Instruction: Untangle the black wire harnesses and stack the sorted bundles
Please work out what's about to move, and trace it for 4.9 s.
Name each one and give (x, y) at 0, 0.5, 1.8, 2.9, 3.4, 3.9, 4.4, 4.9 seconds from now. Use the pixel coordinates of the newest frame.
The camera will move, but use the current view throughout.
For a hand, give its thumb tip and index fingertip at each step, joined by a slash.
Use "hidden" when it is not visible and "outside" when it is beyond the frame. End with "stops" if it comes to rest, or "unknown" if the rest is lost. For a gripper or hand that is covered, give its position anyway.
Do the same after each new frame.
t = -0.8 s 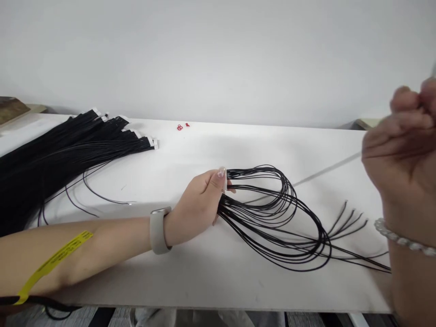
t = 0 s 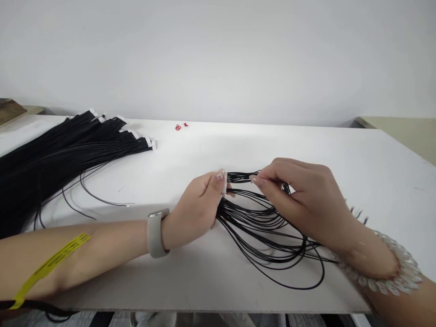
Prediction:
looped black wire harness with white connectors: (264, 220) (264, 220) (265, 223) (268, 196) (269, 206) (270, 209) (270, 214) (272, 227)
left hand: (225, 175)/(228, 196) (226, 175)/(229, 197) (231, 179)/(229, 203) (218, 164)/(218, 185) (219, 170)/(217, 191) (223, 171)/(220, 194) (224, 171)/(219, 194) (227, 172)/(224, 197)
right hand: (261, 182)/(264, 189) (264, 183)/(268, 191) (260, 188)/(279, 205) (286, 199)/(326, 195) (236, 207)/(246, 225) (262, 206)/(265, 215) (355, 122)/(346, 104) (260, 183)/(261, 188)

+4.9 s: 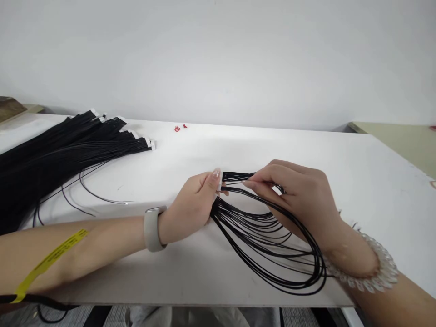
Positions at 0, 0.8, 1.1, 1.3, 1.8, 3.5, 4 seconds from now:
looped black wire harness with white connectors: (264, 225) (265, 226) (265, 228) (264, 228) (263, 226) (264, 210) (261, 219)

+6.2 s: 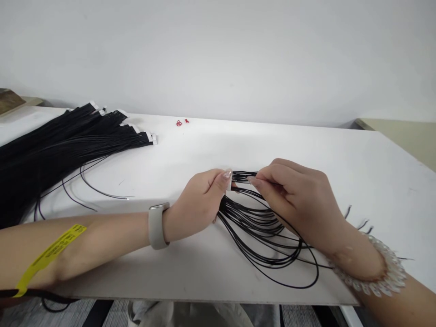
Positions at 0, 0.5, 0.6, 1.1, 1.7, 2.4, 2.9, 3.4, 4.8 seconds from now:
looped black wire harness with white connectors: (262, 218) (262, 218) (263, 219) (262, 219) (262, 222) (264, 188) (268, 201) (271, 208) (265, 211)
left hand: (233, 174)/(226, 196) (231, 172)/(224, 196) (231, 173)/(224, 197) (233, 174)/(224, 196) (235, 173)/(223, 196) (213, 159)/(217, 176) (221, 163)/(219, 184) (226, 170)/(223, 190) (224, 168)/(220, 190)
right hand: (258, 183)/(259, 187) (257, 185)/(259, 193) (256, 183)/(261, 194) (253, 182)/(264, 195) (252, 186)/(254, 194) (291, 178)/(322, 190) (240, 203)/(248, 222) (241, 208)/(251, 229) (347, 141)/(341, 107)

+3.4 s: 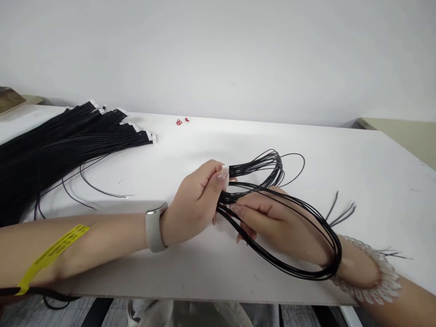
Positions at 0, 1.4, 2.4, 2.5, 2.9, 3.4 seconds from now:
looped black wire harness with white connectors: (272, 209) (266, 212) (268, 230) (269, 230) (268, 232) (261, 196)
left hand: (226, 169)/(224, 190) (225, 168)/(220, 190) (234, 174)/(224, 200) (235, 176)/(226, 201) (234, 177)/(231, 202) (220, 161)/(224, 181)
right hand: (241, 209)/(251, 229) (352, 141)/(346, 105) (257, 198)/(252, 195) (255, 198)/(250, 196) (250, 194)/(249, 196) (275, 212)/(310, 220)

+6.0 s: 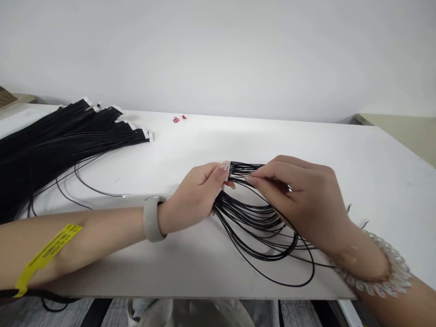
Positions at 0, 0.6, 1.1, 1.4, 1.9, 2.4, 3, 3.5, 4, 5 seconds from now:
looped black wire harness with white connectors: (259, 213) (262, 214) (260, 215) (260, 216) (261, 214) (261, 186) (270, 195) (271, 200) (266, 207) (268, 218)
left hand: (230, 167)/(231, 188) (231, 167)/(230, 190) (231, 167)/(228, 191) (232, 168)/(230, 192) (235, 167)/(231, 191) (217, 152)/(221, 173) (222, 160)/(218, 183) (222, 160)/(223, 179) (225, 164)/(222, 187) (230, 167)/(227, 193)
right hand: (259, 180)/(254, 184) (258, 178)/(260, 187) (255, 180)/(264, 193) (251, 178)/(265, 195) (251, 179)/(254, 186) unknown

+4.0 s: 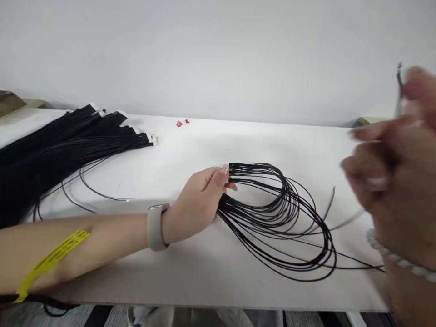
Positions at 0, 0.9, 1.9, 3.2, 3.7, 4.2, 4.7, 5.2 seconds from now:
looped black wire harness with white connectors: (272, 214) (274, 227) (264, 199) (270, 195) (270, 201) (270, 213) (267, 220) (268, 222)
left hand: (229, 169)/(226, 192) (234, 173)/(231, 199) (222, 161)/(224, 181) (222, 158)/(225, 180) (226, 164)/(228, 184) (229, 170)/(226, 191) (234, 172)/(230, 198) (235, 173)/(232, 199)
right hand: (359, 135)/(371, 94) (265, 201)/(258, 195) (275, 226)/(300, 233) (262, 229)/(269, 247) (302, 198)/(304, 198) (366, 134)/(376, 96) (270, 184)/(276, 192) (271, 188)/(276, 197)

